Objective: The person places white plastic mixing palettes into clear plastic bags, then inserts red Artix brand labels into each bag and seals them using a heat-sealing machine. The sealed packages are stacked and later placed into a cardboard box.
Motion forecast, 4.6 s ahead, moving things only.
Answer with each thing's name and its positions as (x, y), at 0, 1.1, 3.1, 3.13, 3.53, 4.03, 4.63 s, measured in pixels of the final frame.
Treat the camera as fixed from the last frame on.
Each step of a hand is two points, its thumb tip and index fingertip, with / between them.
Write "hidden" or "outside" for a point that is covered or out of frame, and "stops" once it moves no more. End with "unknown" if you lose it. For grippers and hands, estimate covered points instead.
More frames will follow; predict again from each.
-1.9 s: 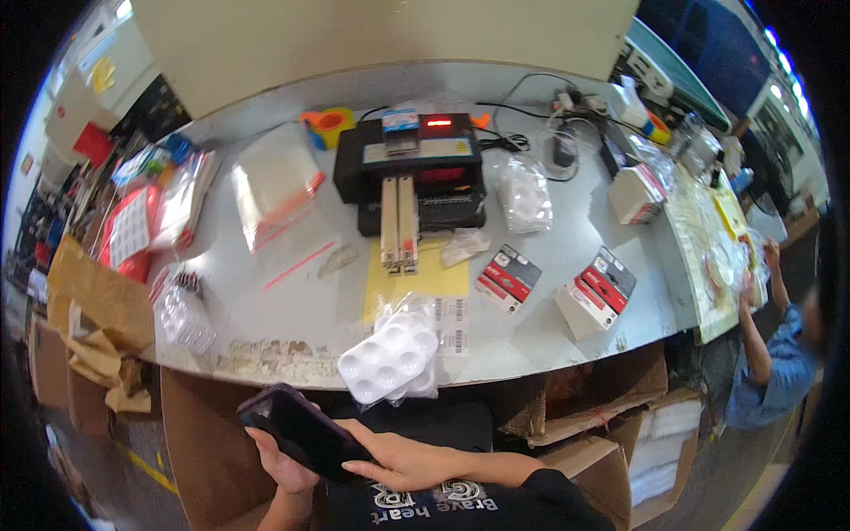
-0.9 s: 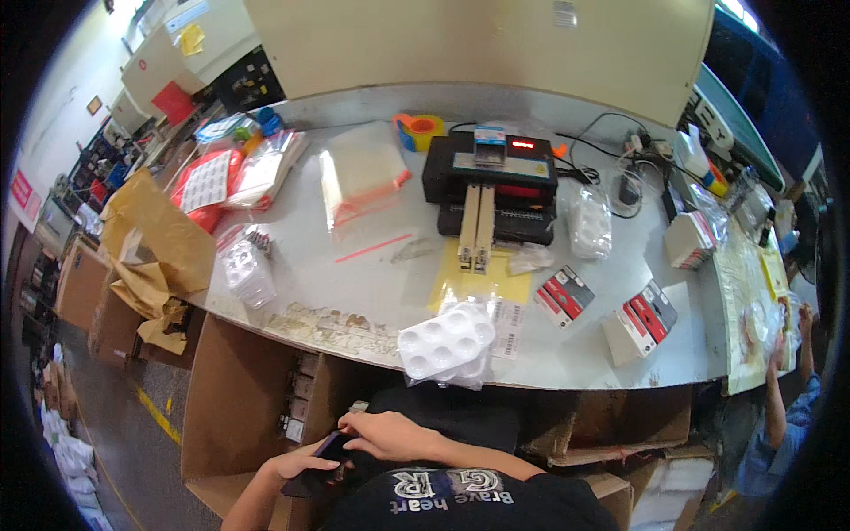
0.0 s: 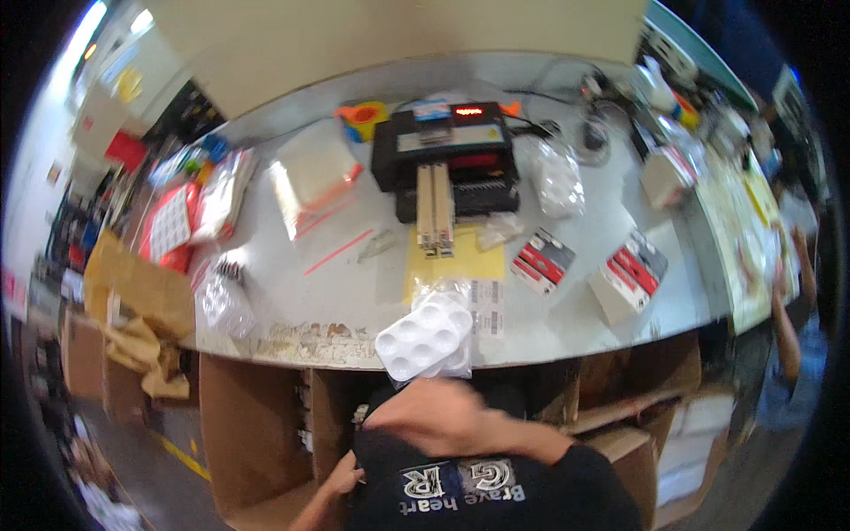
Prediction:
stack of bagged white palettes: (425, 340) (425, 340) (439, 339) (438, 340) (438, 335) (449, 338) (446, 355)
left hand: (366, 470)/(371, 448) (375, 455)/(369, 450) (435, 329)/(428, 321) (439, 330)/(436, 324) (424, 378)/(382, 279) (442, 364)/(409, 289) (444, 345)/(427, 325)
right hand: (409, 436)/(398, 428) (732, 219)/(738, 202) (446, 348)/(472, 310) (444, 348)/(467, 307) (446, 374)/(470, 280) (453, 376)/(467, 298) (463, 347)/(474, 326)

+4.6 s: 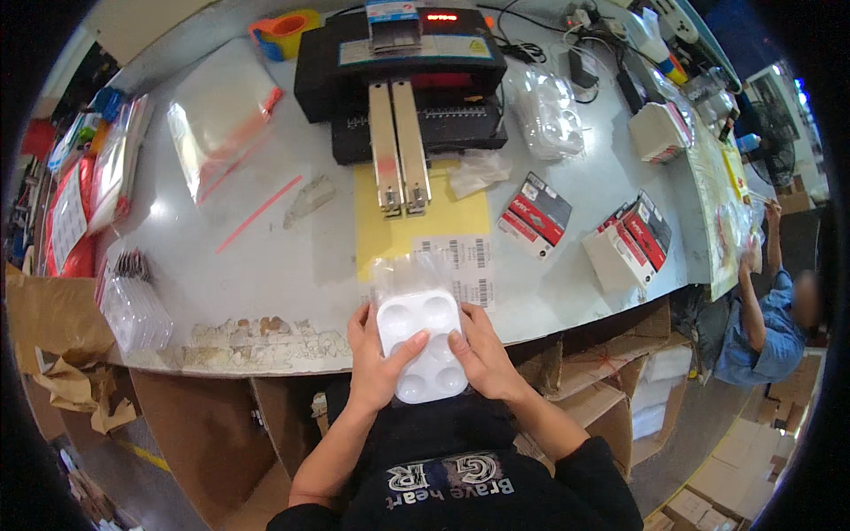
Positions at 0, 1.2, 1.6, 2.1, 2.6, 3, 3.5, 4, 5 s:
stack of bagged white palettes: (421, 345) (433, 323) stops
bagged white mixing palette: hidden (429, 370) (427, 373) (406, 365) (409, 361) (416, 406) (409, 294) (287, 285) (284, 283)
red Artix header card: (534, 215) (504, 246) (448, 284) (412, 275) (410, 269) (410, 299) (382, 209) (259, 227) (258, 228)
left hand: (421, 338)/(388, 304) (394, 320)/(407, 312) (399, 316)/(407, 321) (362, 310)/(375, 307) (358, 301)/(373, 299) (360, 329)/(365, 353) (360, 235)/(365, 257) (271, 267)/(245, 262) (380, 308)/(353, 289)
right hand: (447, 338)/(451, 302) (490, 268)/(497, 218) (437, 309)/(440, 270) (458, 307)/(469, 306) (469, 305)/(466, 317) (468, 326)/(467, 338) (442, 223)/(436, 235) (587, 182)/(589, 177) (624, 245)/(661, 205)

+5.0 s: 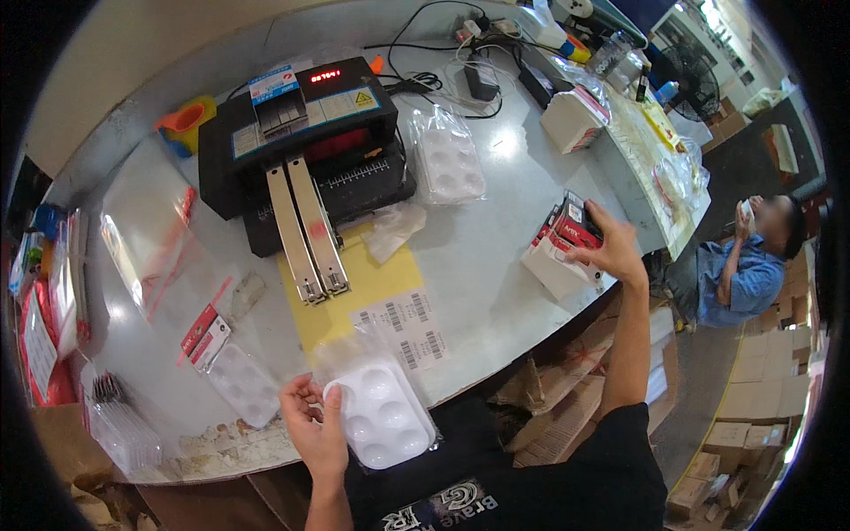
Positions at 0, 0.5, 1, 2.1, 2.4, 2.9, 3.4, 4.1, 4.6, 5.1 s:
bagged white mixing palette: (379, 414) (381, 412) (383, 439) (399, 451) (394, 455) (371, 439) (380, 450) (353, 393) (348, 368) (356, 366)
red Artix header card: (579, 228) (574, 233) (578, 232) (411, 377) (405, 388) (360, 365) (361, 370) (332, 314) (310, 293) (312, 293)
left hand: (337, 389)/(308, 376) (336, 388)/(324, 390) (335, 413)/(324, 414) (378, 420)/(388, 415) (372, 422)/(380, 418) (317, 403)/(334, 398) (319, 409)/(343, 409) (301, 339)/(322, 339) (293, 320)/(309, 337) (299, 321)/(314, 338)
right hand: (563, 250)/(591, 195) (569, 274)/(585, 204) (570, 264)/(582, 201) (394, 398)/(394, 361) (393, 412)/(391, 376) (419, 379)/(419, 387) (420, 384)/(420, 388) (384, 317)/(382, 328) (373, 293)/(372, 301) (377, 291)/(376, 299)

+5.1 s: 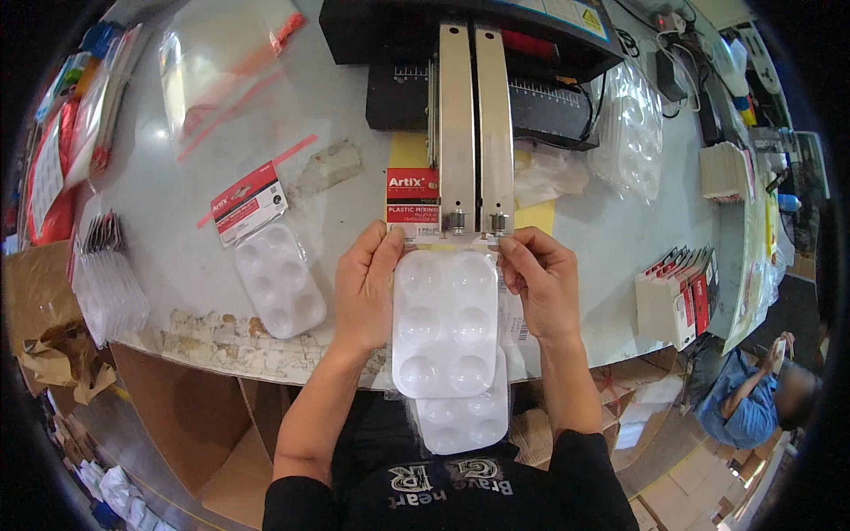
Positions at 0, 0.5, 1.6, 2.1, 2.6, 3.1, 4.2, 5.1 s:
stack of bagged white palettes: (462, 418) (462, 418) (462, 418) (462, 418) (462, 418) (462, 418) (462, 418) (469, 375)
bagged white mixing palette: (446, 324) (279, 292) stops
bagged white mixing palette: hidden (455, 386) (429, 407) (467, 416) (456, 433) (435, 410) (448, 325) (414, 337)
red Artix header card: (425, 203) (237, 203) stops
red Artix header card: hidden hidden (703, 289) (696, 306) (507, 372) (461, 320) (426, 202) (421, 223)
left hand: (396, 234)/(403, 262) (212, 249)/(206, 240) (369, 366)/(364, 375) (451, 386)/(465, 369) (447, 392)/(450, 383) (386, 349)/(399, 350) (389, 229)/(397, 259) (368, 235)/(372, 263)
right hand: (507, 241)/(499, 248) (555, 182)/(558, 163) (706, 290)/(730, 273) (671, 314)/(690, 285) (493, 396)/(511, 359) (521, 360)/(514, 357) (506, 230)/(499, 244) (415, 459)/(413, 446)

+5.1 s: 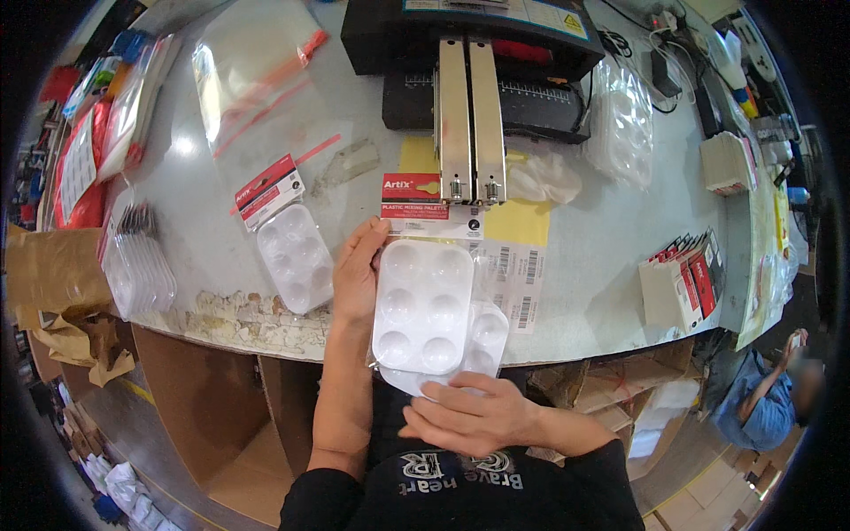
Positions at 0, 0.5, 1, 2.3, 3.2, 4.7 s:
stack of bagged white palettes: (475, 352) (447, 332) (460, 345) (445, 299) stops
bagged white mixing palette: (422, 305) (281, 265) (318, 264) stops
bagged white mixing palette: hidden (425, 328) (454, 347) (470, 384) (434, 368) (268, 277)
red Artix header card: (429, 204) (260, 180) (275, 190) stops
red Artix header card: hidden hidden hidden (525, 304) (467, 280) (266, 199)
left hand: (384, 217)/(386, 241) (232, 219)/(243, 223) (448, 325)/(418, 302) (461, 338)/(470, 330) (400, 303)/(411, 298) (439, 311)/(439, 305)
right hand: (419, 427)/(417, 411) (436, 403)/(431, 377) (516, 360)/(529, 295) (508, 333)/(527, 297) (519, 325)/(514, 330) (650, 310)/(674, 264)

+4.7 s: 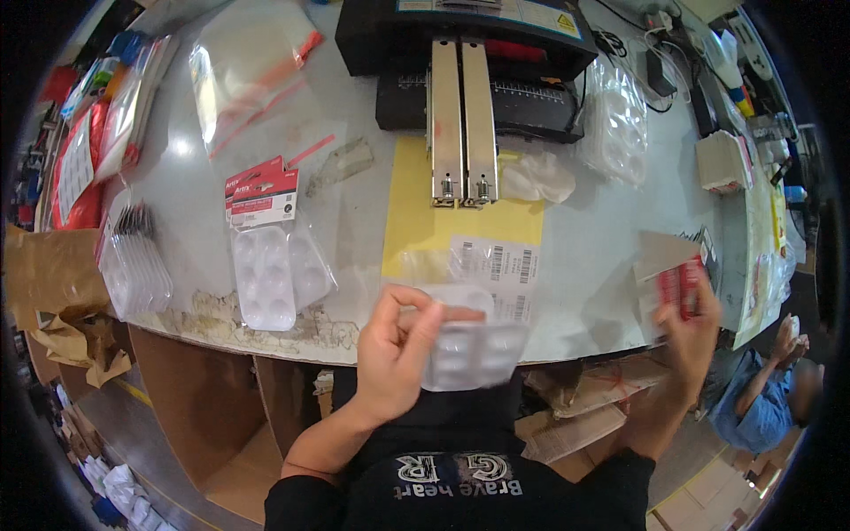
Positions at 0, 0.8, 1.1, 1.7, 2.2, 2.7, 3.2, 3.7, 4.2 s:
bagged white mixing palette: (471, 356) (470, 386) (468, 389) (437, 371) (443, 292) (445, 287) (204, 294) stops
bagged white mixing palette: hidden hidden hidden hidden (449, 365) (449, 365) (449, 365) (451, 338) (468, 373)
red Artix header card: (675, 281) (505, 309) (503, 310) (463, 272) (428, 185) (430, 187) (200, 231) stops
red Artix header card: hidden hidden hidden hidden hidden hidden (695, 271) (650, 281) (502, 303)
left hand: (432, 310)/(432, 304) (456, 330)/(458, 328) (458, 330)/(458, 329) (397, 298)/(411, 299) (400, 207)/(405, 234) (398, 210)/(406, 232) (368, 284)/(353, 274) (435, 280)/(419, 274) (458, 325)/(462, 328)
right hand: (645, 308)/(669, 263) (510, 297)/(532, 295) (502, 302)/(527, 292) (515, 314)/(508, 321) (497, 218)/(491, 231) (496, 215)/(486, 226) (678, 292)/(708, 253) (619, 288)/(645, 258) (483, 316)/(512, 287)

